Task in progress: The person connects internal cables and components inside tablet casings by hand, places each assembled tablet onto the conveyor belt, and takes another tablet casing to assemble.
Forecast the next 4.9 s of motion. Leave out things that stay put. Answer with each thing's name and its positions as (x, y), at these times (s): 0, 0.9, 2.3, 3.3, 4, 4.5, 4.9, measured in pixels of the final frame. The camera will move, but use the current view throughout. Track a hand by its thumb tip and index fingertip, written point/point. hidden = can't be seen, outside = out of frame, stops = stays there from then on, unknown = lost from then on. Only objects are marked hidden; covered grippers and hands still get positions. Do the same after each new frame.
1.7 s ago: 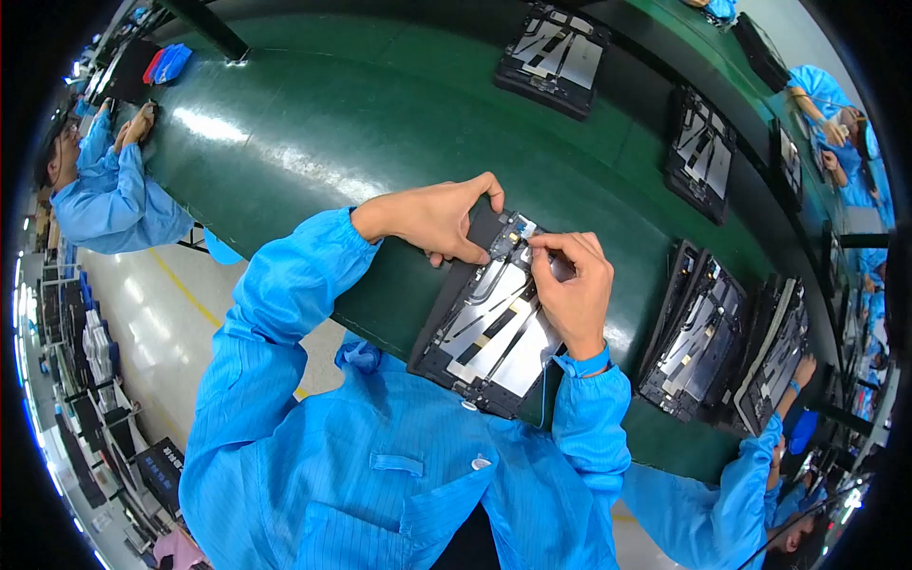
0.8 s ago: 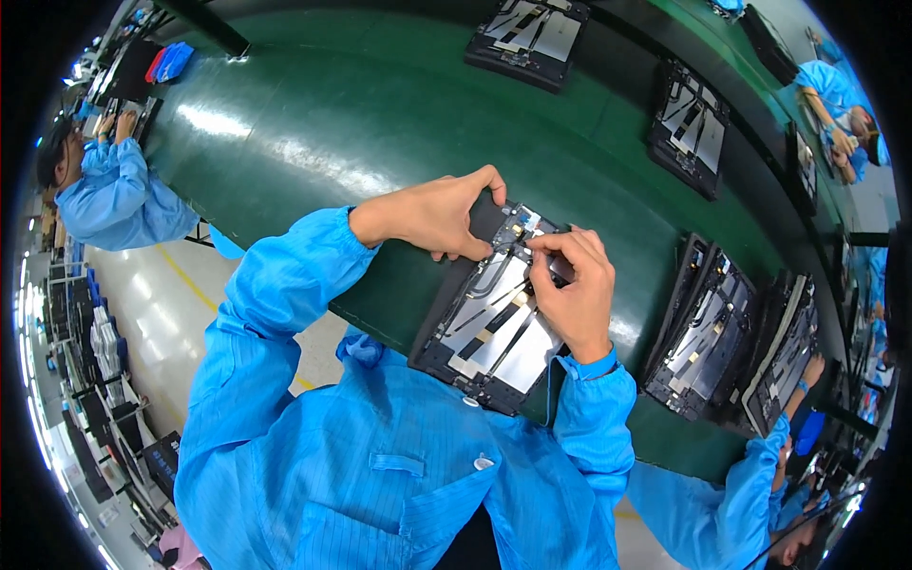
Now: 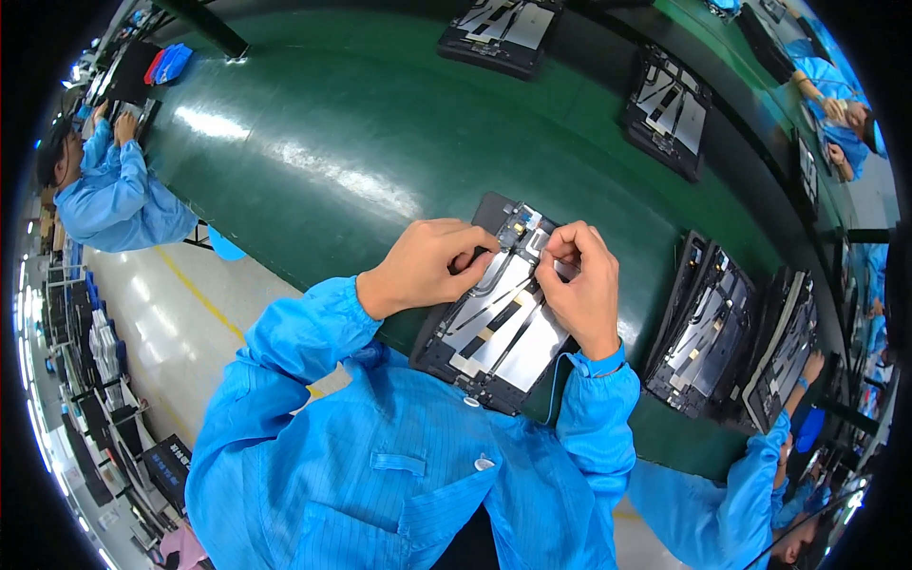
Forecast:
open black tablet casing with silver interior: (502, 306) (502, 306) (502, 306) (511, 305) (520, 307) stops
left hand: (486, 261)/(491, 250) (488, 272)/(513, 257) (471, 267)/(498, 253) (485, 296)/(517, 272) (526, 352)/(529, 331) (541, 330)/(567, 305) (539, 325)/(568, 302)
right hand: (546, 260)/(554, 248) (543, 256)/(551, 248) (538, 284)/(543, 264) (568, 292)/(576, 289) (588, 308)/(603, 305) stops

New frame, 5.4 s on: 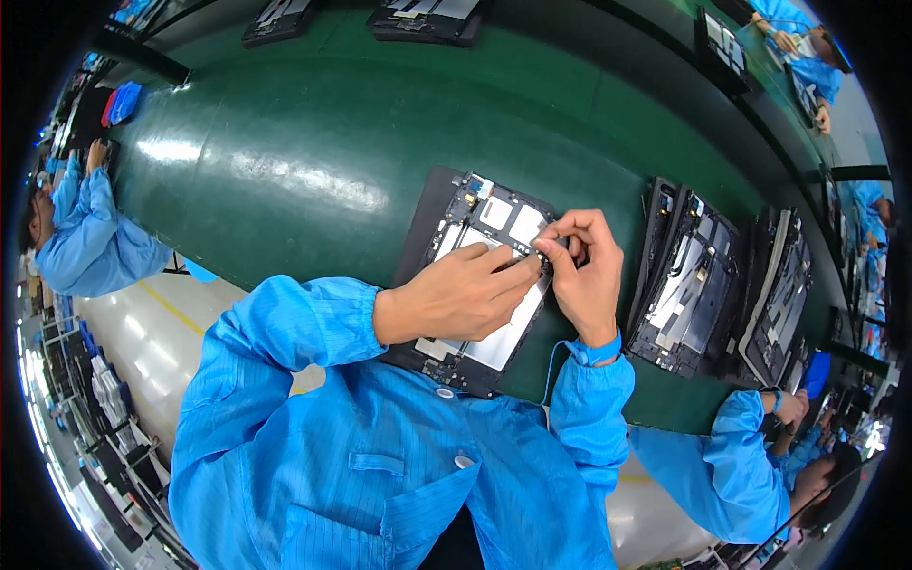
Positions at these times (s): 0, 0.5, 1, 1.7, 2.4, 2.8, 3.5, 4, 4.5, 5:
left hand: (507, 300)/(524, 275) (506, 296)/(522, 274) (505, 294)/(522, 275) (502, 295)/(531, 272) (510, 290)/(528, 272) (396, 278)/(419, 264) (394, 316)/(413, 300) (397, 316)/(411, 300) (408, 292)/(420, 275) (410, 289)/(423, 271)
right hand: (544, 240)/(560, 229) (544, 236)/(563, 222) (547, 273)/(563, 218) (547, 271)/(567, 210) (548, 267)/(567, 212) (548, 255)/(564, 215) (452, 294)/(444, 284) (450, 279)/(444, 270) (474, 263)/(460, 239) (477, 264)/(458, 237)

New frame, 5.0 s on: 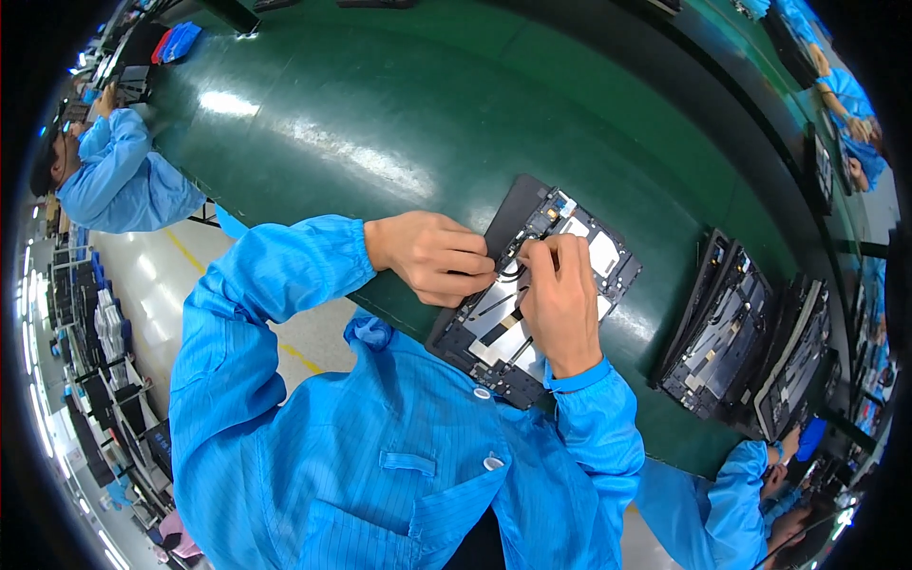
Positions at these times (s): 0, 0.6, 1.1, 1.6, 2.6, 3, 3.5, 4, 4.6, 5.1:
open black tablet casing with silver interior: (534, 294) (541, 293) (543, 294) (544, 293) (547, 302) (548, 297) (530, 300) (508, 32) outside outside
open black tablet casing with silver interior: (376, 3) (376, 3) (376, 3) (376, 3) (376, 3) (376, 3) (376, 3) (376, 3) outside outside
left hand: (468, 289)/(486, 275) (465, 290)/(481, 277) (465, 287)/(480, 277) (467, 285)/(482, 273) (496, 253)/(512, 243) (491, 255)/(524, 232) (446, 363)/(493, 293) (493, 112)/(497, 49) (283, 3)/(264, 27) (282, 4)/outside
right hand: (537, 277)/(527, 248) (543, 264)/(533, 241) (541, 264)/(534, 244) (540, 263)/(532, 244) (549, 237)/(549, 225) (551, 231)/(558, 219) (578, 362)/(598, 340) (554, 135)/(579, 101) (558, 141)/(564, 103) (550, 135)/(567, 97)

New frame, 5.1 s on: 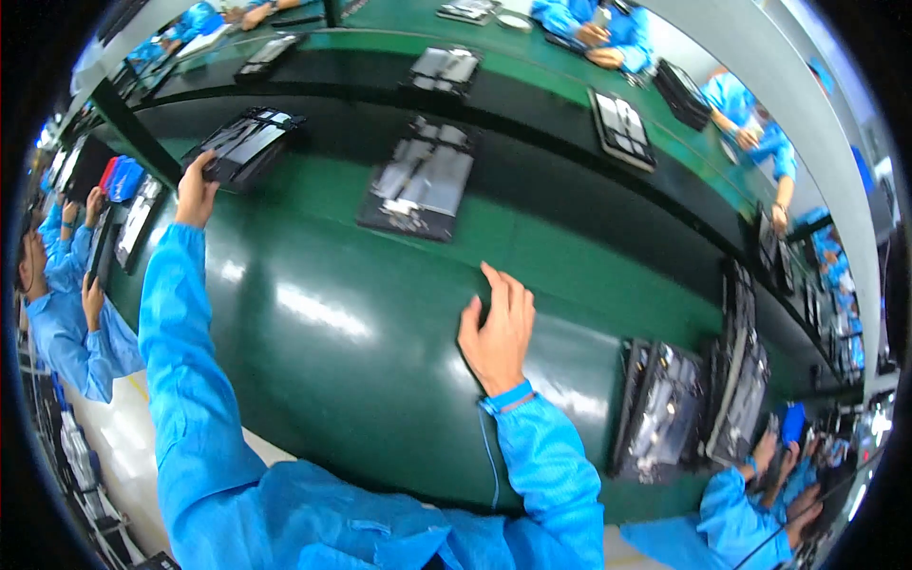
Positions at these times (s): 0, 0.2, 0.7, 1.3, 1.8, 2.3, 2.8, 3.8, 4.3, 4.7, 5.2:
open black tablet casing with silver interior: (247, 147) (287, 244) (513, 436) (506, 441) (503, 443) (503, 443) (500, 441) (501, 441) (510, 439) stops
left hand: (208, 165)/(210, 155) (230, 284)/(236, 272) (466, 504)/(444, 511) (472, 415)/(501, 350) (473, 413)/(498, 356) (477, 404)/(500, 355) (473, 418)/(478, 410) (479, 421)/(483, 405) (501, 433)/(507, 416) (529, 449)/(523, 440) (503, 442)/(511, 410)
right hand: (475, 306)/(484, 269) (494, 343)/(510, 307) (559, 388)/(570, 357) (526, 381)/(532, 369) (527, 384)/(534, 378) (529, 410)/(536, 406) (518, 419)/(525, 415) (525, 423)/(532, 418) (555, 418)/(562, 417) stops

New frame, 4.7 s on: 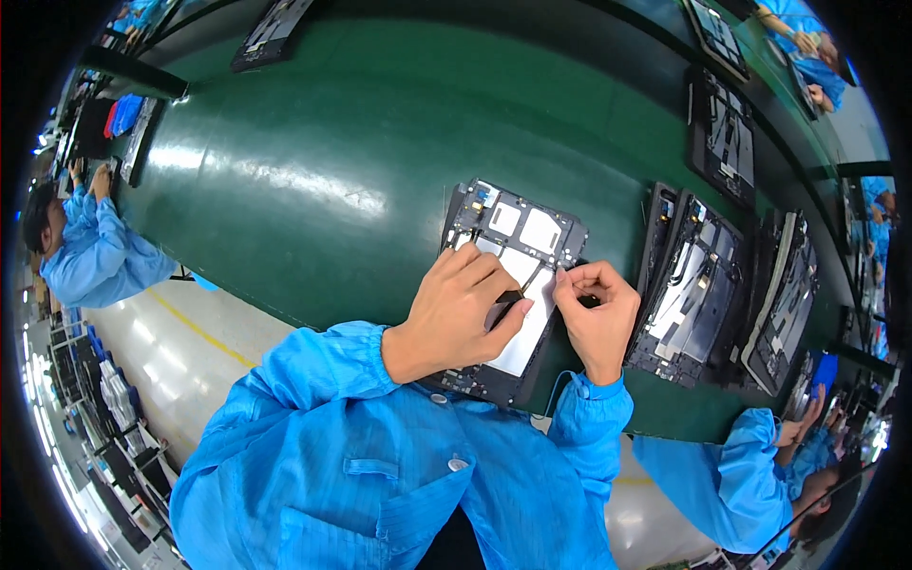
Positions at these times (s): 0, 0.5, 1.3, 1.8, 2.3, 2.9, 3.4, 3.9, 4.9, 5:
left hand: (517, 306)/(508, 293) (484, 292)/(493, 249) (475, 289)/(530, 268) (486, 294)/(540, 277) (486, 291)/(539, 273) (495, 290)/(540, 271) (496, 290)/(540, 272) (490, 290)/(536, 272) (449, 248)/(446, 217) (449, 245)/(447, 215)
right hand: (557, 277)/(567, 281) (559, 278)/(568, 285) (557, 278)/(567, 284) (557, 279)/(566, 282) (554, 280)/(562, 282) (547, 243)/(550, 236) (545, 243)/(549, 233) (553, 273)/(555, 227) (493, 279)/(455, 245) (498, 279)/(458, 244)

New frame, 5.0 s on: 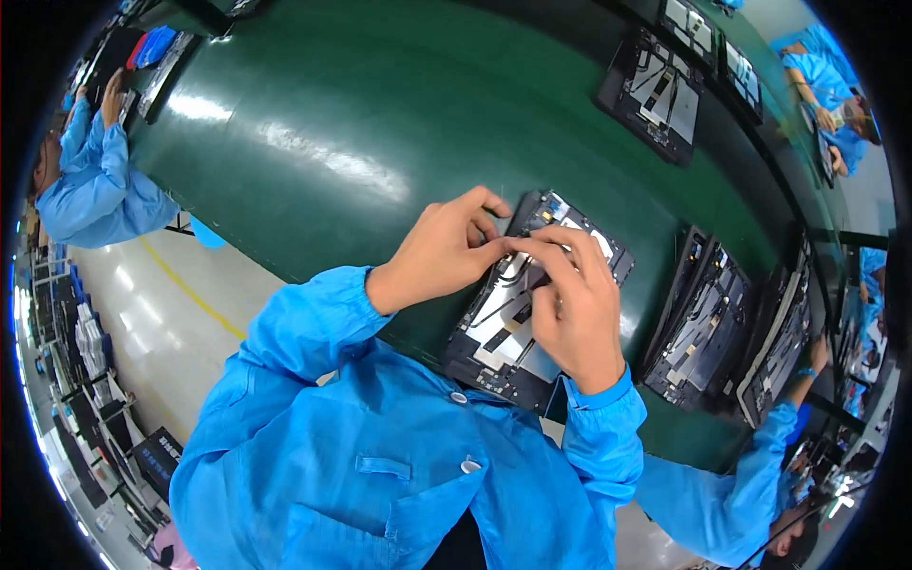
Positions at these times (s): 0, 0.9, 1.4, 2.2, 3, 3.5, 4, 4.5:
left hand: (498, 246)/(500, 216) (453, 327)/(481, 314) (455, 321)/(468, 312) (470, 292)/(490, 284) (470, 287)/(488, 277) stops
right hand: (549, 289)/(522, 249) (514, 279)/(496, 278) (510, 275)/(494, 272) (513, 259)/(508, 248) (509, 258)/(504, 245) stops

